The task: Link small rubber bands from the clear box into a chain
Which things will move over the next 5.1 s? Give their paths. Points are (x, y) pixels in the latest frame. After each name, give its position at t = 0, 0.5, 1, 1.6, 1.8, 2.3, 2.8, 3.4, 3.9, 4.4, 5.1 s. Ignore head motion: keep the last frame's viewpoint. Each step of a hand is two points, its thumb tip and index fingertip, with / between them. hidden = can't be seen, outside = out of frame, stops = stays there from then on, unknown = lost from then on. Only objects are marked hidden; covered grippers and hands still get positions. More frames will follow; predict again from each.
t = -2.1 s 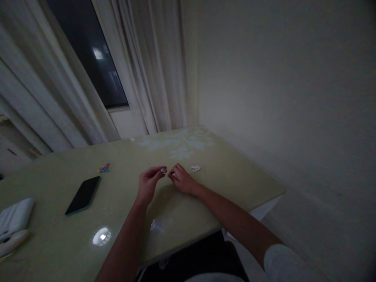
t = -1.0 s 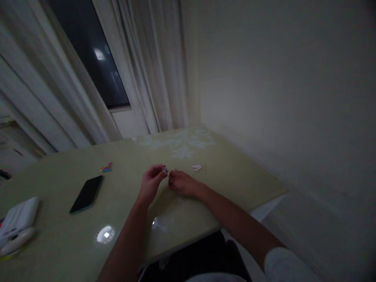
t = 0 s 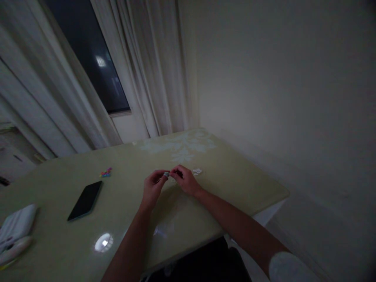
bunch of light blue rubber bands: (167, 174) (155, 172) (165, 175) (168, 176) (155, 175) (141, 180) (153, 179) (163, 186) (155, 178) hidden hidden
left hand: (165, 172)/(166, 172) (154, 169)/(153, 168) (165, 172)/(165, 172) (168, 173)/(168, 172) (154, 171)/(157, 171) (144, 178)/(145, 176) (155, 177)/(155, 177) (163, 185)/(164, 185) (154, 178)/(158, 178) (145, 184)/(155, 184) (160, 180)/(164, 174)
right hand: (170, 173)/(170, 174) (172, 181)/(173, 180) (173, 173)/(172, 175) (171, 173)/(172, 175) (172, 171)/(174, 174) (173, 171)/(174, 173) (185, 176)/(184, 176) (168, 184)/(169, 184) (168, 178)/(169, 180) (181, 181)/(180, 180) (173, 187)/(174, 186)

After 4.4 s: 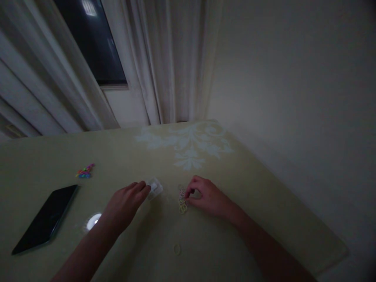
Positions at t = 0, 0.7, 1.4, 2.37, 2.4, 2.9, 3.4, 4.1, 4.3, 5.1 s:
bunch of yellow rubber bands: (183, 207) (176, 208) (164, 202) (168, 202) (168, 202) (171, 204) (170, 205) (162, 206) (165, 211) (160, 203)
left hand: (137, 197)/(150, 197) (158, 200)/(164, 190) (166, 202)/(163, 203) (169, 198)/(169, 196) (170, 198)/(170, 196) (171, 201)/(172, 194) (170, 201)/(170, 197) (164, 201)/(165, 198) (164, 202)/(165, 198) (161, 199)/(162, 194)
right hand: (186, 200)/(185, 199) (177, 214)/(178, 212) (180, 208)/(181, 201) (180, 196)/(179, 196) (179, 196)/(179, 196) (172, 201)/(174, 201) (171, 202)/(174, 201) (172, 207)/(176, 202) (171, 213)/(174, 206) (181, 244)/(179, 246)

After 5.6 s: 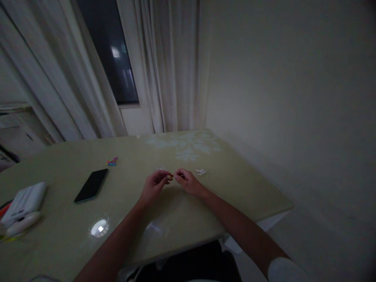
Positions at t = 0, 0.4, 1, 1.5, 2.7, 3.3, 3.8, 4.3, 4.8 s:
bunch of yellow rubber bands: (170, 177) (171, 178) (160, 172) (154, 165) hidden hidden hidden hidden hidden
bunch of pink rubber bands: hidden hidden hidden hidden hidden (182, 180) (179, 178) (177, 176) (173, 170)
left hand: (169, 176)/(170, 175) (170, 176)/(171, 175) (160, 170)/(159, 170) (155, 165)/(153, 164) (155, 167)/(154, 164) (157, 168)/(156, 165) (157, 166)/(156, 163) (180, 176)/(179, 174) (173, 170)/(173, 170)
right hand: (174, 176)/(175, 179) (171, 176)/(172, 179) (181, 177)/(182, 176) (179, 177)/(179, 175) (183, 172)/(181, 170) (176, 168)/(177, 166) (180, 180)/(179, 179) (180, 178)/(180, 178) (172, 168)/(173, 173)

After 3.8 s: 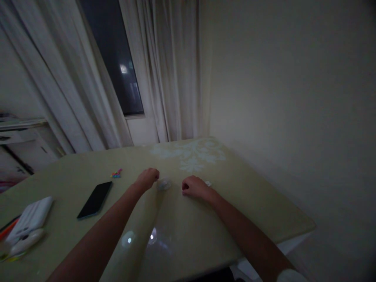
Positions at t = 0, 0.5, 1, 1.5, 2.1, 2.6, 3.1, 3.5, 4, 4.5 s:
bunch of pink rubber bands: (184, 190) (181, 188) (176, 182) (173, 181) (176, 184) (172, 183) stops
left hand: (161, 178)/(160, 174) (184, 188)/(183, 186) (177, 183)/(177, 182) (173, 181)/(173, 180) (175, 182)/(175, 183) (174, 181)/(174, 181) stops
right hand: (184, 193)/(183, 191) (184, 190)/(184, 191) (176, 180)/(176, 185) (185, 193)/(185, 192) (178, 185)/(178, 188) (183, 177)/(183, 178) (186, 186)/(186, 187) (187, 184)/(187, 185) (187, 183)/(187, 184) (186, 187)/(186, 187)

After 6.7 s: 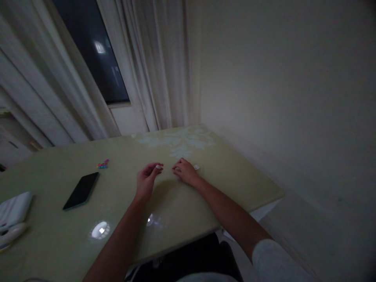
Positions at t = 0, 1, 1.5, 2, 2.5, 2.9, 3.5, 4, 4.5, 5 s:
bunch of purple rubber bands: hidden hidden hidden (181, 176) (181, 176) (182, 172) (169, 169) (162, 168) (160, 168) (142, 159)
left hand: (159, 165)/(159, 164) (155, 161)/(155, 158) (158, 167)/(158, 163) (159, 168)/(158, 164) (180, 177)/(178, 175) (183, 178)/(182, 175) (167, 169)/(168, 168) (163, 166)/(163, 165) (160, 165)/(161, 165) (142, 157)/(142, 157)
right hand: (173, 171)/(172, 170) (175, 172)/(175, 173) (174, 172)/(174, 174) (181, 170)/(179, 173) (182, 168)/(180, 171) (181, 168)/(181, 171) (170, 165)/(171, 169) (175, 171)/(176, 172) (180, 181)/(180, 183) (177, 179)/(177, 178)

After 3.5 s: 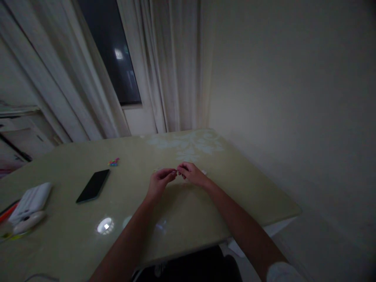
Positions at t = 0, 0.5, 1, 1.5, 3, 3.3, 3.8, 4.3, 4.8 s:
clear plastic compartment box: (160, 172) (160, 172) (160, 172) (160, 172) (160, 172) (160, 172) (160, 172) (160, 171) (170, 181)
clear lid with white label: (204, 172) (204, 172) (204, 172) (204, 172) (204, 172) (204, 172) (204, 172) (203, 171) (176, 178)
bunch of purple rubber bands: (176, 172) (170, 170) (168, 170) (152, 161) (171, 177) (157, 164) hidden hidden hidden
left hand: (175, 173)/(175, 171) (170, 169)/(171, 168) (168, 168)/(168, 167) (151, 158)/(151, 158) (172, 176)/(172, 176) (160, 162)/(159, 161) (164, 165)/(162, 162) (164, 165)/(162, 161) (169, 186)/(167, 170)
right hand: (178, 168)/(178, 173) (181, 175)/(182, 176) (187, 186)/(187, 187) (183, 183)/(183, 182) (171, 175)/(177, 173) (178, 163)/(181, 166) (196, 163)/(199, 160) (201, 178)/(199, 168) (177, 187)/(175, 173)

